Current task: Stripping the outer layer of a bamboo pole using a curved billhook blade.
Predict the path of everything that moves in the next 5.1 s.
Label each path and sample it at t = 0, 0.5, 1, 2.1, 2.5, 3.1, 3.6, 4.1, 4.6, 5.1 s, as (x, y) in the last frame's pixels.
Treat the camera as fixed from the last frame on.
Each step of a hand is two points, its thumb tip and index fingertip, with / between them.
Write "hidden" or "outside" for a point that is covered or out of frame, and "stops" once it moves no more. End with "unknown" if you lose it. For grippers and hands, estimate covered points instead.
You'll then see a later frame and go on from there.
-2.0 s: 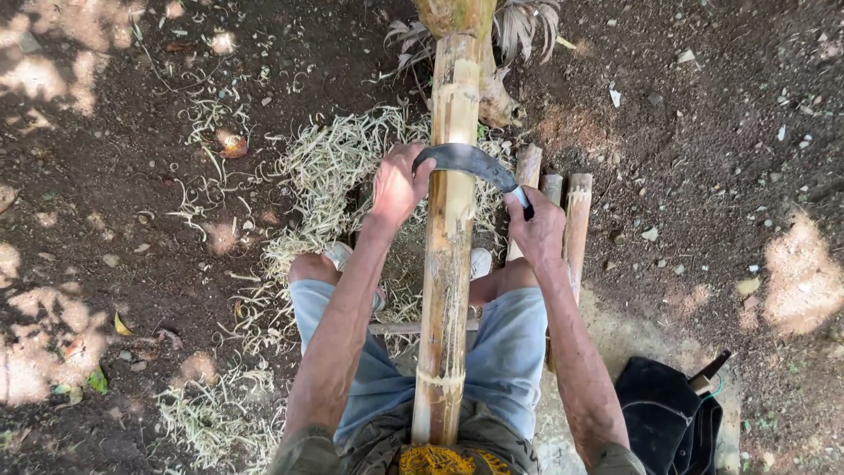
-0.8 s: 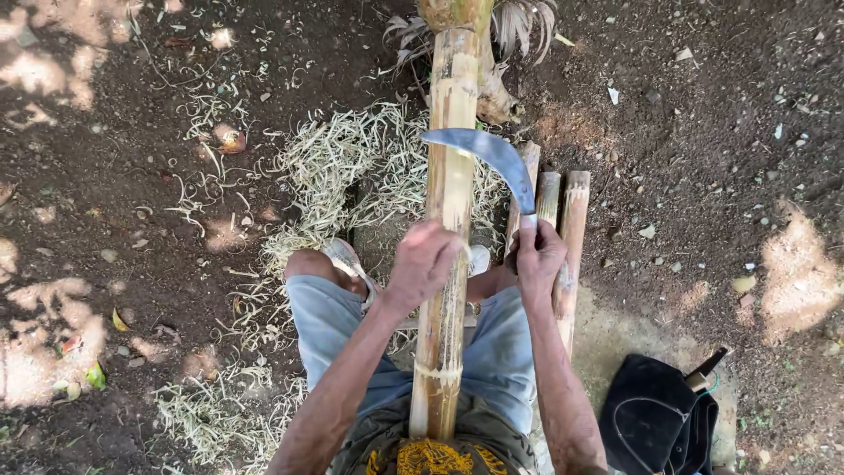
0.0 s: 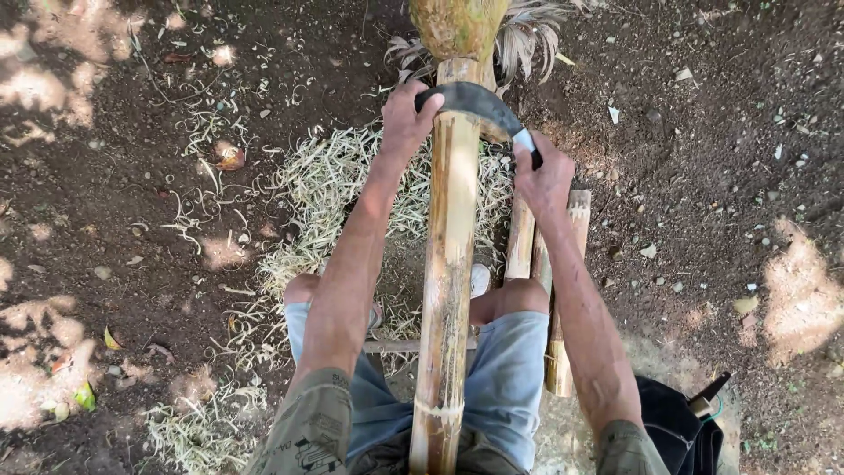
curved billhook blade: (488, 104) (489, 76) (492, 95) (487, 79) (490, 92) (489, 110) (487, 83) (487, 93) (486, 109) (482, 57)
left hand: (441, 98)/(432, 105) (439, 79)/(437, 73) (438, 89)/(435, 85) (435, 78)/(431, 71) (441, 89)/(438, 87) (437, 106)/(435, 101) (435, 86)/(429, 78) (432, 84)/(431, 83) (433, 109)/(431, 105) (430, 62)/(428, 60)
right hand: (524, 146)/(526, 136) (525, 120)/(526, 111) (529, 140)/(533, 134) (529, 127)/(533, 115) (523, 139)/(524, 134) (523, 153)/(530, 148) (525, 126)/(529, 115) (525, 135)/(527, 132) (525, 153)/(527, 148) (524, 96)/(530, 82)

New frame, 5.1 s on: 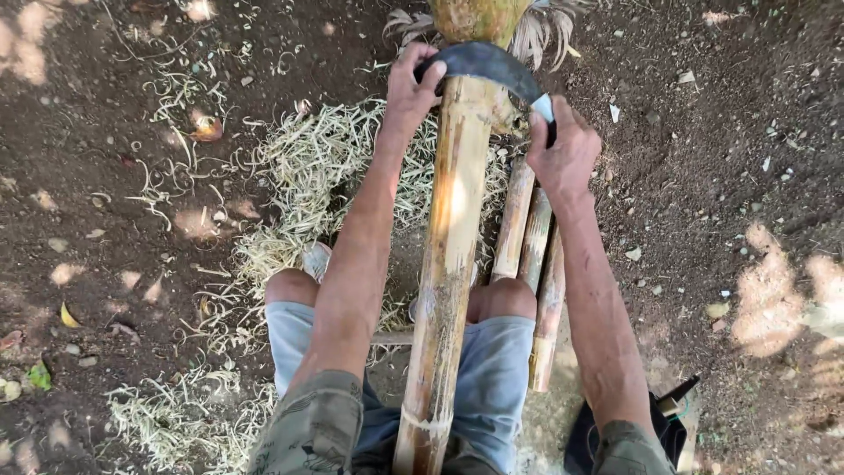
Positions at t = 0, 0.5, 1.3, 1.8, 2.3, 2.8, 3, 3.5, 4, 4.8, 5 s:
curved billhook blade: (501, 66) (501, 80) (497, 58) (505, 87) (500, 77) (498, 99) (500, 94) (494, 95) (486, 217) (506, 88) (503, 125)
left hand: (444, 64)/(441, 61) (448, 77)/(443, 79) (444, 59)/(437, 53) (443, 90)/(439, 89) (441, 85)/(436, 82) (445, 97)/(438, 96) (440, 105)/(432, 106) (437, 101)/(431, 102) (432, 213)/(426, 206) (443, 91)/(435, 89) (442, 115)/(436, 112)
right hand: (542, 114)/(550, 99) (546, 129)/(551, 116) (534, 106)/(542, 95) (544, 132)/(550, 138) (539, 117)/(544, 109) (531, 147)/(546, 128) (539, 133)/(547, 129) (536, 136)/(538, 127) (521, 259)/(531, 241) (541, 134)/(548, 124) (541, 163)/(544, 165)

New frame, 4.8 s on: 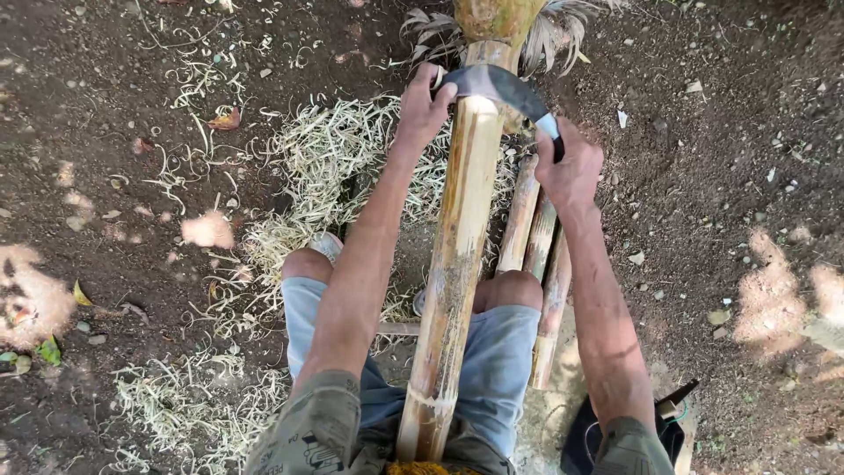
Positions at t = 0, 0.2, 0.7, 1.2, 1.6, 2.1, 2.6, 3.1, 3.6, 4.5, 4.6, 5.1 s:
curved billhook blade: (510, 88) (506, 124) (505, 87) (500, 108) (494, 193) (500, 106) (492, 194) (509, 114) (508, 97) (501, 162) (491, 199) (508, 86)
left hand: (449, 90)/(442, 88) (447, 113)/(442, 110) (446, 91)/(439, 89) (444, 107)/(437, 104) (437, 191)/(433, 189) (442, 113)/(435, 112) (432, 191)/(428, 184) (455, 114)/(455, 113) (453, 98)/(452, 89) (447, 162)/(449, 160) (447, 196)/(443, 192) (458, 88)/(457, 84)
right hand: (543, 132)/(550, 124) (542, 161)/(546, 163) (541, 130)/(547, 125) (535, 151)/(541, 143) (527, 235)/(536, 218) (538, 143)/(544, 132) (530, 230)/(533, 220) (528, 141)/(537, 111) (509, 114)/(526, 86) (501, 174)/(523, 158) (494, 203)/(512, 185) (511, 107)/(530, 91)

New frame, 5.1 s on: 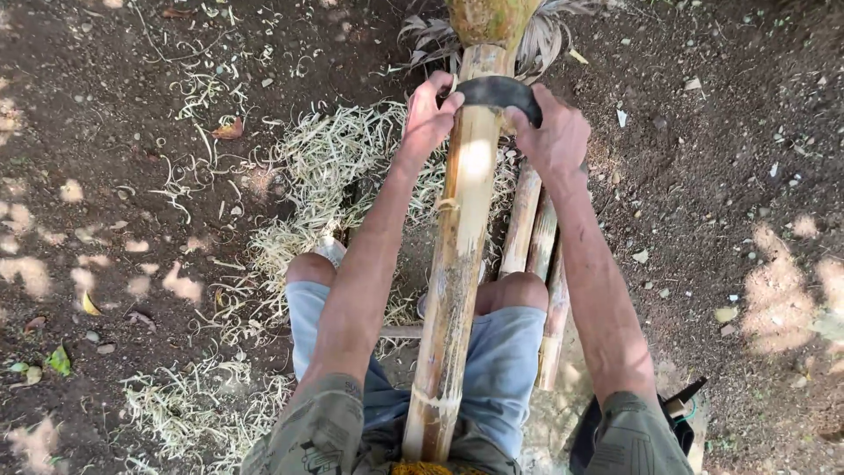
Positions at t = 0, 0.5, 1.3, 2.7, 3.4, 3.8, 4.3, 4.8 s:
curved billhook blade: (508, 92) (502, 165) (497, 157) (481, 213) (520, 121) (522, 61) (510, 92) (502, 112)
long thick bamboo pole: (458, 255) (458, 255) (458, 255) (465, 292) (454, 259) stops
left hand: (458, 95)/(457, 91) (448, 167)/(451, 162) (447, 163)/(444, 159) (472, 365)/(456, 329) (480, 116)/(478, 106) (484, 56)/(480, 46) (469, 89)/(464, 79) (460, 111)/(456, 104)
right hand: (511, 114)/(530, 96) (506, 176)/(527, 158) (499, 174)/(523, 161) (491, 236)/(501, 247) (508, 133)/(536, 139) (512, 79)/(541, 62) (504, 101)/(532, 83) (498, 121)/(518, 100)

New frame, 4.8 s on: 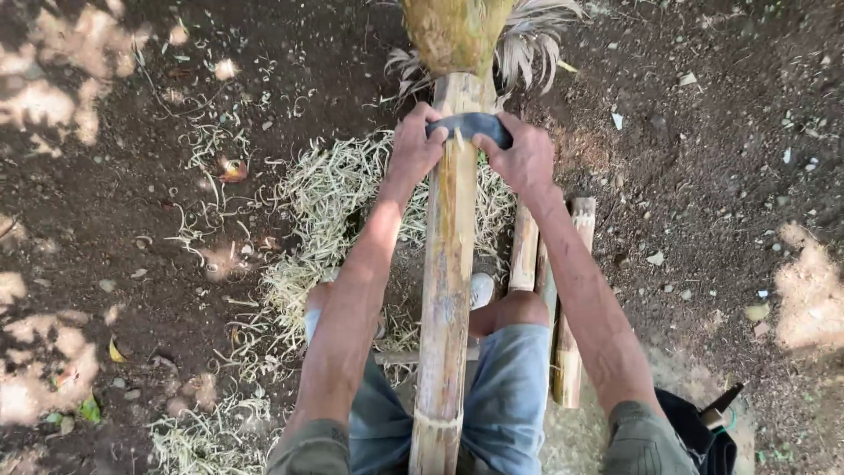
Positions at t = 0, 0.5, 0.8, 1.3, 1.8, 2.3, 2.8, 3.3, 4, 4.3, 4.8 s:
curved billhook blade: (480, 125) (482, 80) (483, 115) (476, 138) (476, 73) (477, 104) (479, 125) (476, 93) (477, 82) (473, 85) (475, 94)
left hand: (441, 129)/(436, 122) (440, 86)/(432, 73) (441, 114)/(435, 108) (434, 144)/(435, 138) (433, 83)/(430, 76) (429, 113)/(430, 111) (433, 137)/(430, 133) (436, 104)/(431, 98) (435, 98)/(432, 94) (434, 99)/(429, 93) (432, 108)/(432, 107)
right hand: (476, 134)/(493, 112) (481, 96)/(518, 105) (484, 123)/(511, 136) (474, 147)/(511, 161) (477, 92)/(516, 102) (476, 133)/(509, 146) (484, 138)/(516, 143) (487, 105)/(509, 81) (489, 99)/(501, 87) (482, 101)/(504, 86) (492, 106)/(504, 96)

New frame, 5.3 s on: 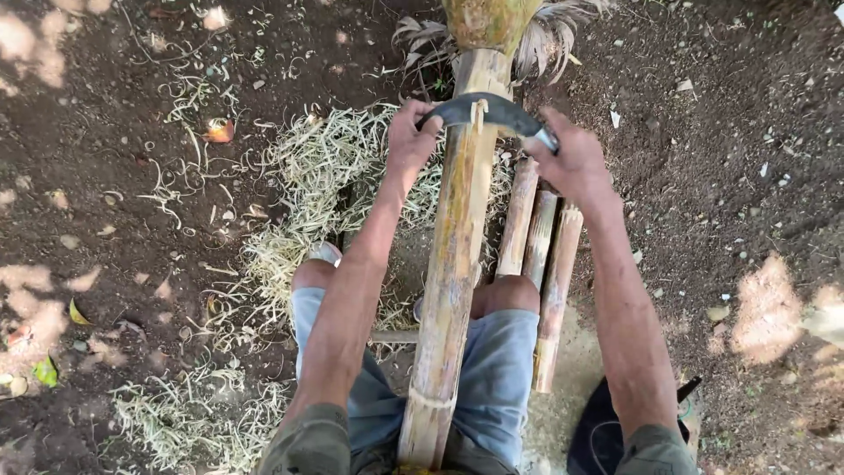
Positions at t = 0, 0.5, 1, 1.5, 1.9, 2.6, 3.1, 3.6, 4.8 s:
curved billhook blade: (502, 111) (506, 69) (503, 91) (502, 101) (510, 77) (503, 114) (505, 74) (506, 98) (490, 165)
left hand: (438, 123)/(438, 119) (456, 76)/(447, 72) (445, 93)/(440, 89) (445, 103)/(436, 101) (454, 79)/(442, 73) (449, 112)/(442, 108) (451, 83)/(443, 78) (450, 105)/(443, 104) (435, 168)/(433, 168)
right hand: (528, 152)/(538, 119) (540, 109)/(552, 94) (539, 126)/(544, 131) (537, 135)/(543, 138) (542, 113)/(550, 106) (535, 155)/(546, 143) (540, 110)/(550, 103) (536, 128)/(548, 117) (521, 196)/(529, 187)

